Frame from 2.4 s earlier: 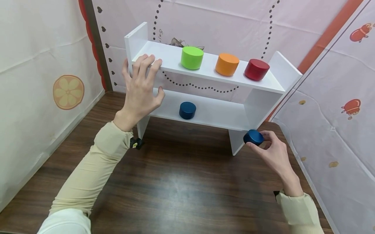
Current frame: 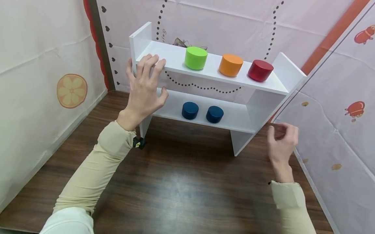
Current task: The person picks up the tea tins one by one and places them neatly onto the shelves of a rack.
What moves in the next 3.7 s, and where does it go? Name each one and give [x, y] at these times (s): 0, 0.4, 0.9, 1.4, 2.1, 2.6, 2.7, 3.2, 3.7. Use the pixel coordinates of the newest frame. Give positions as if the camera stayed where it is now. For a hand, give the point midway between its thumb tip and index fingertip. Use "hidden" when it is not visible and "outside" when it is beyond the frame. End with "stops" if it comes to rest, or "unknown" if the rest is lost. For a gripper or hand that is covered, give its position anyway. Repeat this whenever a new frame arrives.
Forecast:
red round tea tin: [278, 153] [278, 153] [277, 153] [274, 152] [270, 148] [271, 141] [271, 139] [263, 131] hidden
right hand: [273, 126] [281, 145] [277, 153] [274, 152] [270, 147] [270, 141] [270, 140] [260, 131] unknown

